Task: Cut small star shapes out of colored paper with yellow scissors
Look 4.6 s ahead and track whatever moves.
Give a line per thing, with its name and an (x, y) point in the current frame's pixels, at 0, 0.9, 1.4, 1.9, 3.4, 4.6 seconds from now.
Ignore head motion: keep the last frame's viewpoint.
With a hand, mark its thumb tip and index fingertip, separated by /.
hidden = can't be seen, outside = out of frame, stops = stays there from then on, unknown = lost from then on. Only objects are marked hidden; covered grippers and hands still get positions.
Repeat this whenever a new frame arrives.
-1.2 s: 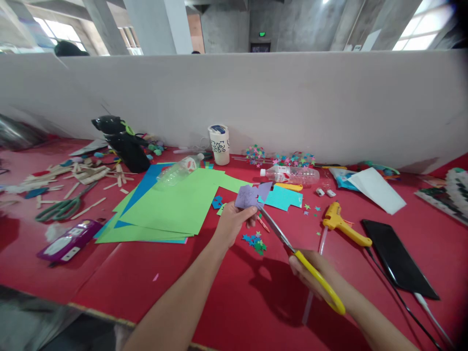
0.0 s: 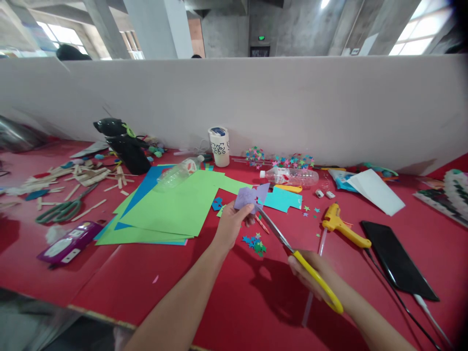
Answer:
purple paper piece: (251, 196) (249, 200) (250, 203) (249, 202) (251, 195) (263, 196)
left hand: (253, 207)/(252, 212) (258, 211)/(257, 216) (261, 212)/(262, 215) (262, 212)/(261, 215) (256, 208)/(256, 211) (255, 208)/(254, 211)

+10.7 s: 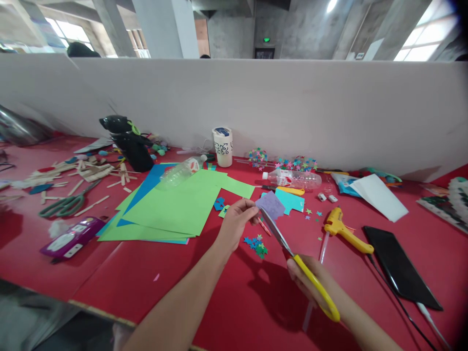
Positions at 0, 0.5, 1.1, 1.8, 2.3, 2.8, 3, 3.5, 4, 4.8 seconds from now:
left hand: (258, 209)/(257, 211) (256, 211)/(255, 212) (256, 211)/(255, 212) (256, 208)/(255, 211) (259, 210)/(257, 214) (261, 211)/(260, 213) (260, 212)/(258, 214) (260, 216)/(260, 218) stops

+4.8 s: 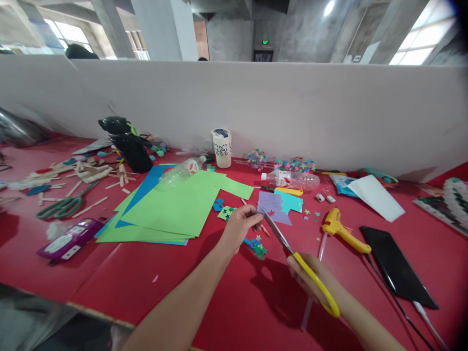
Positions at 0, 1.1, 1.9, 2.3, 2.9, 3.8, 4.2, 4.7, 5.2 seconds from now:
purple paper piece: (272, 207) (270, 208) (270, 213) (269, 215) (266, 223) (268, 220) (263, 222) stops
left hand: (263, 215)/(262, 219) (259, 217)/(257, 220) (259, 211)/(259, 213) (257, 209)/(257, 211) (255, 218)/(255, 219) (258, 213)/(258, 215) (257, 215)/(256, 216) stops
right hand: (284, 257)/(296, 276) (290, 256)/(298, 279) (281, 260)/(291, 280) (283, 260)/(290, 281) (291, 265)/(300, 284) (289, 259)/(296, 281) (288, 262)/(299, 280) (285, 262)/(301, 282) (283, 266)/(301, 281)

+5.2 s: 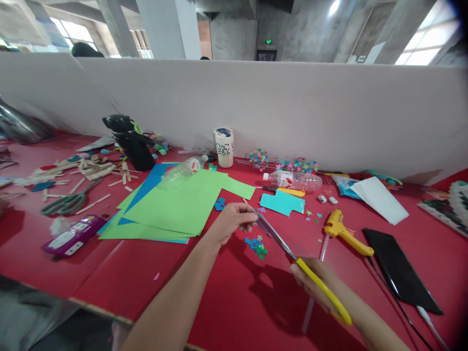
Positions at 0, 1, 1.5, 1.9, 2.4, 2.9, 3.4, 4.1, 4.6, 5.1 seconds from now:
yellow-handled scissors: (299, 261) (301, 260) (299, 259) (300, 259) (300, 259) (299, 259) (315, 242) (325, 235) (318, 241) (322, 237)
purple paper piece: (263, 224) (263, 224) (264, 224) (273, 219) (275, 218) (275, 216) (284, 237) (295, 237) (292, 245) (288, 240)
left hand: (257, 217)/(256, 220) (259, 215)/(260, 218) (259, 213)/(260, 216) (264, 215)/(263, 215) (265, 216)/(263, 217) (265, 216)/(264, 217) (276, 230)/(273, 230) (266, 241)/(267, 248) (293, 249)/(290, 251) (292, 253)/(289, 251)
right hand: (285, 267)/(302, 283) (292, 262)/(303, 282) (291, 261)/(298, 281) (293, 259)/(296, 282) (292, 260)/(296, 281) (286, 262)/(299, 279) (298, 247)/(307, 260) (306, 240)/(321, 257) (300, 248)/(310, 261) (303, 242)/(311, 255)

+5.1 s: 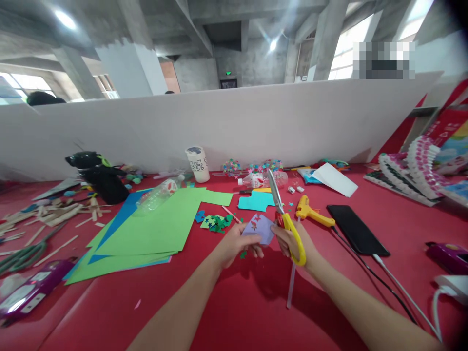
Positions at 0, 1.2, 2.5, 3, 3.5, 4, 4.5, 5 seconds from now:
yellow-handled scissors: (286, 218) (273, 243) stops
purple paper piece: (259, 229) (230, 209) (228, 209) (227, 210) (227, 209) (229, 215) (233, 215) (236, 217)
left hand: (262, 238)/(262, 239) (235, 213)/(236, 215) (235, 211)/(236, 212) (234, 211)/(236, 213) (235, 211)/(236, 213) (233, 211)/(233, 209) (236, 212)/(237, 211) (237, 212)/(239, 211)
right hand: (272, 227)/(280, 237) (262, 252)/(273, 260) (262, 245)/(272, 263) (261, 246)/(274, 262) (260, 251)/(277, 260) (264, 244)/(277, 260) (263, 246)/(270, 264) (261, 244)/(272, 264)

